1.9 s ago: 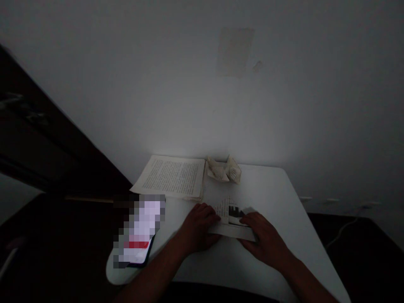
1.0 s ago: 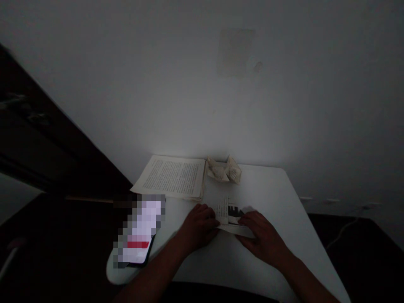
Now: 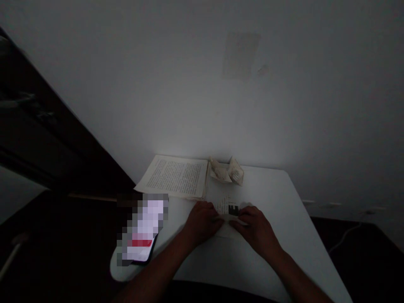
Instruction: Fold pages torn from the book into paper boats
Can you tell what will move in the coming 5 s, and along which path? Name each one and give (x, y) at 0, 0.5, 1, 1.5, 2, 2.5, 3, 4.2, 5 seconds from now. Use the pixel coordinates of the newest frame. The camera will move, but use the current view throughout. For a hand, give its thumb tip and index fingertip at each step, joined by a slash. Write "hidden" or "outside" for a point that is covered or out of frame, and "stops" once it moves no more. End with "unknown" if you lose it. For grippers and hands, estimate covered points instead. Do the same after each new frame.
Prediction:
left hand: (221, 222)/(217, 222) (225, 221)/(217, 218) (225, 220)/(217, 217) (223, 220)/(213, 212) (215, 220)/(204, 211) (206, 219)/(199, 218) (201, 218)/(196, 219) (220, 222)/(228, 213) (218, 223)/(229, 211)
right hand: (232, 222)/(235, 223) (230, 220)/(235, 223) (231, 219)/(236, 220) (232, 219)/(237, 218) (239, 219)/(247, 221) (248, 222)/(256, 227) (255, 224)/(258, 220) (249, 216)/(246, 211) (245, 222)/(242, 211)

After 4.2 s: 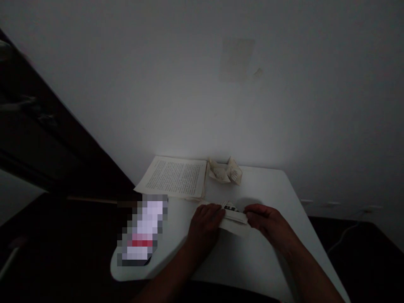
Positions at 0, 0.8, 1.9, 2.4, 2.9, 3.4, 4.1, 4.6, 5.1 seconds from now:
left hand: (219, 222)/(227, 213) (217, 222)/(227, 210) (225, 234)/(233, 229) (225, 235)/(233, 228) (225, 234)/(234, 229) (226, 234)/(234, 229) (235, 240)/(243, 224) (204, 216)/(211, 205) (205, 215)/(211, 205)
right hand: (247, 215)/(244, 210) (243, 221)/(240, 211) (243, 235)/(240, 235) (239, 232)/(245, 232) (248, 230)/(243, 225) (242, 230)/(242, 223) (243, 227)/(239, 225) (233, 248)/(231, 219) (241, 241)/(236, 224)

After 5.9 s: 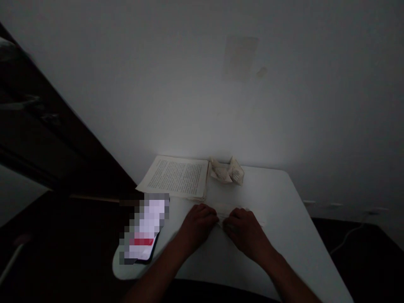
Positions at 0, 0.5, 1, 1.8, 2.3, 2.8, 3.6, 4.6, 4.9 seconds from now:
partly folded printed book page: (222, 215) (223, 213) (225, 210) (223, 210) (223, 213) (228, 215) (231, 223) (229, 219) (229, 217)
left hand: (217, 222)/(219, 222) (214, 219)/(219, 207) (219, 216)/(217, 214) (218, 230)/(223, 222) (223, 243)/(224, 221) (227, 243)/(230, 225) (220, 225)/(224, 213) (223, 240)/(224, 226) (221, 237)/(224, 223)
right hand: (227, 227)/(225, 227) (226, 228)/(224, 225) (227, 227)/(222, 218) (227, 223)/(222, 215) (227, 223)/(222, 215) (233, 220)/(227, 211) (243, 222)/(243, 226) (242, 237)/(236, 225) (242, 233)/(235, 225)

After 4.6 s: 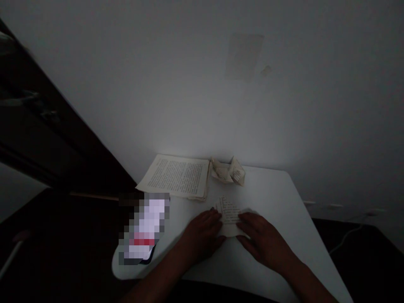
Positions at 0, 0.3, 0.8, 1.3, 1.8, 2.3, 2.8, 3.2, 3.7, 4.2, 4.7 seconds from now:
partly folded printed book page: (230, 219) (229, 218) (228, 217) (228, 212) stops
left hand: (223, 240)/(224, 226) (221, 237)/(224, 223) (217, 236)/(223, 227) (214, 221)/(216, 222) (212, 216)/(211, 216) (211, 214)/(212, 213) (221, 220)/(212, 211) (220, 221)/(211, 212) (221, 221)/(211, 212) (216, 220)/(210, 213) (207, 219)/(208, 209)
right hand: (242, 238)/(237, 225) (242, 233)/(235, 226) (243, 232)/(236, 227) (241, 222)/(238, 222) (239, 215)/(237, 207) (238, 215)/(236, 210) (238, 214)/(236, 210) (238, 214)/(235, 209) (228, 221)/(232, 200) (230, 222)/(232, 201) (238, 221)/(234, 202)

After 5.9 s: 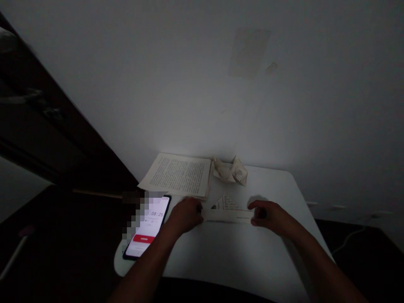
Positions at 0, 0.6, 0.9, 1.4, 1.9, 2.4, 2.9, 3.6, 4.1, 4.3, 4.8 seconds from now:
partly folded printed book page: (227, 211) (227, 210) (227, 212) (229, 219) (227, 215) (228, 217) (229, 227) (218, 217) (217, 215) (217, 213) (220, 215)
left hand: (199, 219)/(201, 213) (206, 217)/(208, 213) (205, 217)/(207, 216) (212, 221)/(213, 224) (212, 219)/(216, 216) (209, 219)/(213, 219) (210, 221)/(214, 222) (210, 216)/(215, 212) (213, 215)/(209, 215) (212, 215)/(209, 218) (215, 221)/(220, 214)
right hand: (253, 221)/(249, 212) (249, 219)/(250, 217) (250, 217)/(244, 208) (250, 224)/(237, 219) (241, 216)/(237, 214) (246, 218)/(237, 216) (242, 254)/(233, 220) (220, 225)/(216, 223) (220, 224)/(215, 219) (221, 224)/(215, 216) (225, 218)/(220, 208)

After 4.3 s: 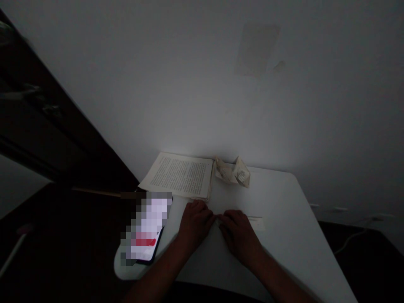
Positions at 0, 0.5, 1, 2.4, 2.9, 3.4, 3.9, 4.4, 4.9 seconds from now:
partly folded printed book page: (219, 215) (222, 216) (225, 218) (226, 219) (225, 219) (223, 217) (222, 215) (229, 218) (238, 226)
left hand: (214, 217)/(211, 219) (217, 223)/(222, 216) (221, 230)/(226, 214) (225, 231)/(226, 213) (224, 229)/(225, 214) (225, 227)/(223, 209) (220, 225)/(218, 206) (223, 231)/(226, 215) (223, 229)/(222, 213)
right hand: (223, 226)/(217, 218) (228, 219)/(222, 210) (230, 219)/(224, 209) (230, 219)/(224, 209) (229, 219)/(224, 209) (230, 219)/(224, 209) (230, 219)/(224, 209) (235, 216)/(233, 205) (265, 215)/(262, 207)

